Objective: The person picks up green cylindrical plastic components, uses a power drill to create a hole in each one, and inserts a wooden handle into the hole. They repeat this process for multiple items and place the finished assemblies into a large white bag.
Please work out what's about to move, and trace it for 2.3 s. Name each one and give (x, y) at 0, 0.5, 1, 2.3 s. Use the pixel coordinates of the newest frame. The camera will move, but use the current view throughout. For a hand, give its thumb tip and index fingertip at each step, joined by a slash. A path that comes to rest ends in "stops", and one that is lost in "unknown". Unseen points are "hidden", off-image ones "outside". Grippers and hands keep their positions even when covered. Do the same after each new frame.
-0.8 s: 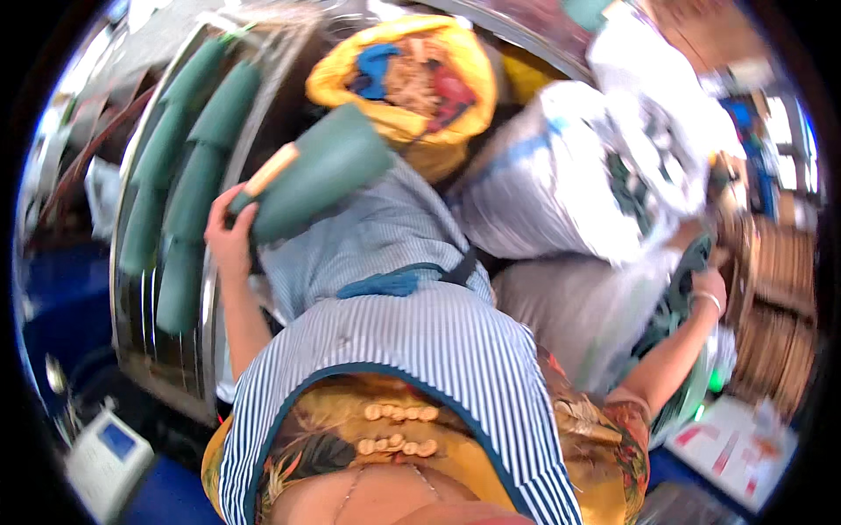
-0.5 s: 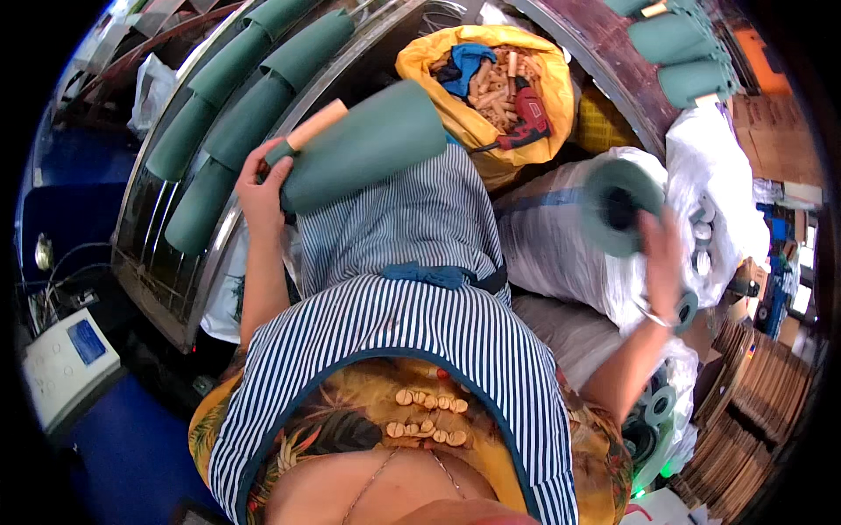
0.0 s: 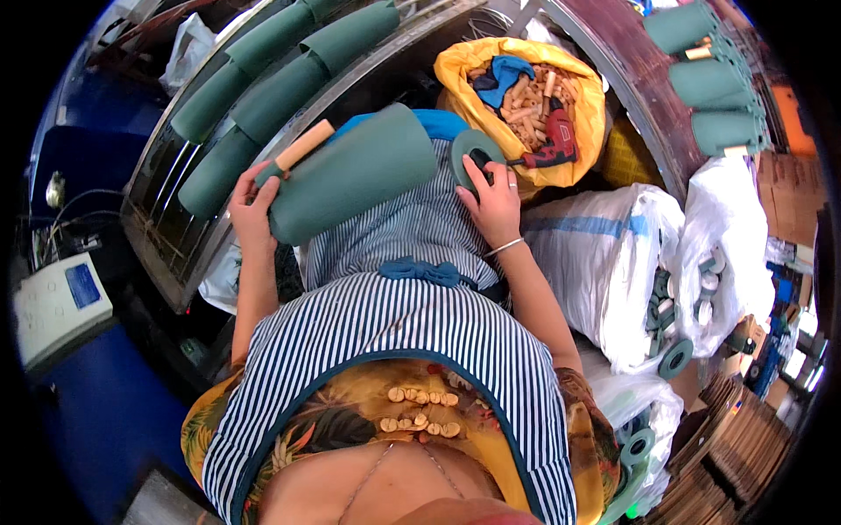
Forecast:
green plastic jug body with wooden handle: (351, 173) (380, 168) (339, 189) (373, 155)
green plastic ring cap: (477, 160) (502, 143) (449, 186) (473, 134)
left hand: (274, 179)/(268, 163) (262, 161)/(274, 135) (260, 124)/(281, 144) (244, 132)/(250, 128)
right hand: (463, 191)/(468, 159) (508, 192)/(510, 129) (439, 308)/(420, 225) (496, 140)/(472, 105)

